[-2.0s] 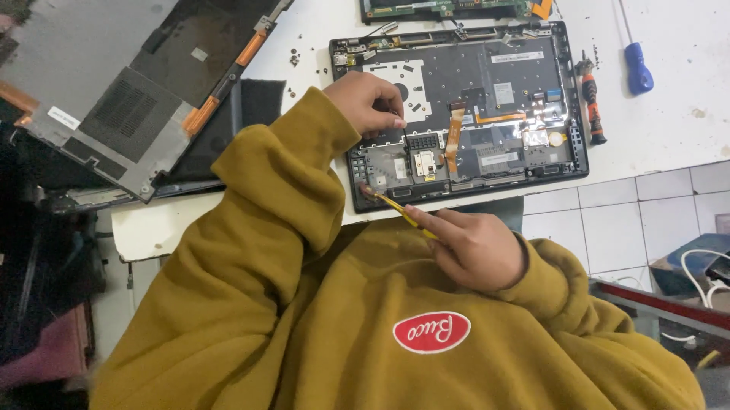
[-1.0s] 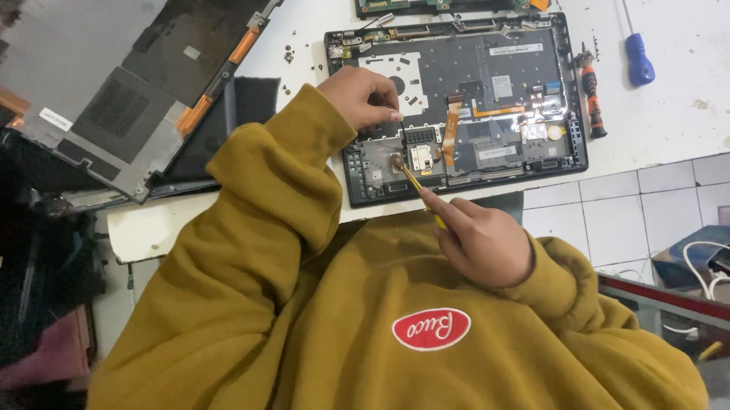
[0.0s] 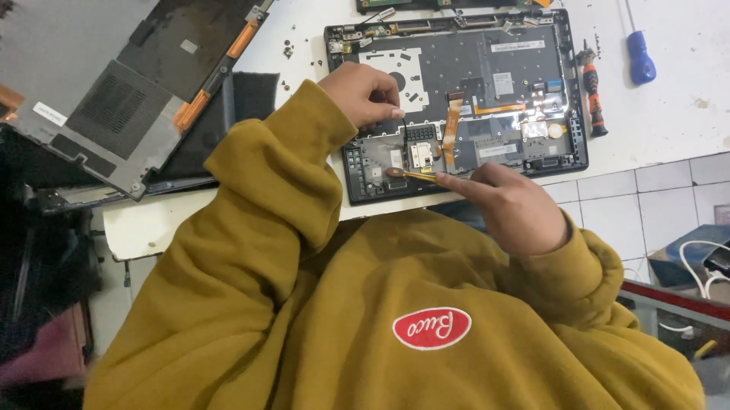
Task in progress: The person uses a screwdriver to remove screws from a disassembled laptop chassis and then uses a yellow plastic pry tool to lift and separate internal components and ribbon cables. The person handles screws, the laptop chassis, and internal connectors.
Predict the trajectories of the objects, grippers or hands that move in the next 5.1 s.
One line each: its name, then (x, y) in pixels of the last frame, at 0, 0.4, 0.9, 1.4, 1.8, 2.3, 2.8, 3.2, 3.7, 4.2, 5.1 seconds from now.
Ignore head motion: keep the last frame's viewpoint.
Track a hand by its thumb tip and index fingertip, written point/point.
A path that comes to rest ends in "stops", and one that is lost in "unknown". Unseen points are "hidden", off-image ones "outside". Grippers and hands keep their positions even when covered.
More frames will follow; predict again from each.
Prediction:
small yellow-handled brush: (424, 177) (437, 178) (446, 172) (456, 153) (459, 163) (450, 172) (465, 161) (453, 128) (458, 132) (458, 131) (414, 143)
left hand: (402, 113)/(393, 117) (403, 118)/(393, 121) (400, 114)/(390, 118) (400, 113)/(388, 118) (399, 114)/(389, 120) (401, 118)/(391, 122) (401, 116)/(389, 121) (398, 118)/(394, 119) (395, 119)/(392, 120) (399, 125)/(399, 128) (379, 152)/(377, 154)
right hand: (491, 193)/(438, 179) (492, 189)/(454, 177) (493, 195)/(463, 174) (497, 183)/(472, 156) (489, 201)/(470, 165) (471, 220)/(457, 177) (482, 201)/(469, 159) (472, 173)/(458, 136) (476, 178)/(465, 142) (472, 178)/(461, 138) (443, 184)/(423, 150)

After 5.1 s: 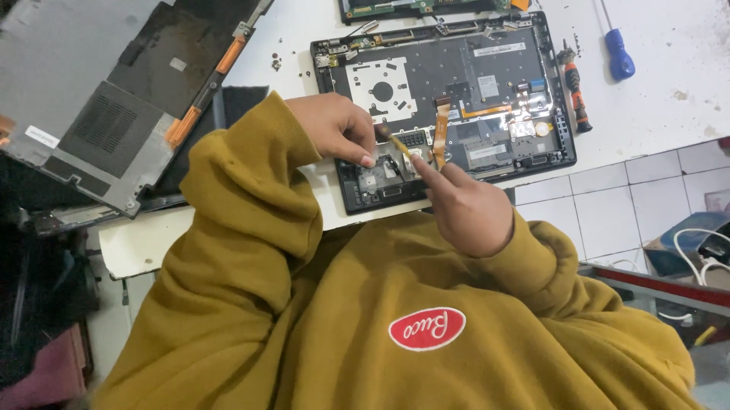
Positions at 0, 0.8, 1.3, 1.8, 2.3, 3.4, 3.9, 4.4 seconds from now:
small yellow-handled brush: (404, 150) (397, 150) (408, 140) (401, 152) (385, 184) (433, 196) (468, 150) (495, 150)
left hand: (370, 161)/(369, 162) (355, 167)/(353, 167) (354, 167)/(351, 164) (355, 163)/(353, 164) (374, 137)/(365, 141) (364, 139)/(364, 139) (366, 145)/(365, 143) (364, 147)/(363, 142)
right hand: (435, 189)/(413, 156) (425, 186)/(403, 157) (437, 178)/(413, 145) (429, 185)/(406, 155) (429, 213)/(398, 188) (471, 234)/(442, 200) (484, 194)/(475, 157) (507, 195)/(499, 152)

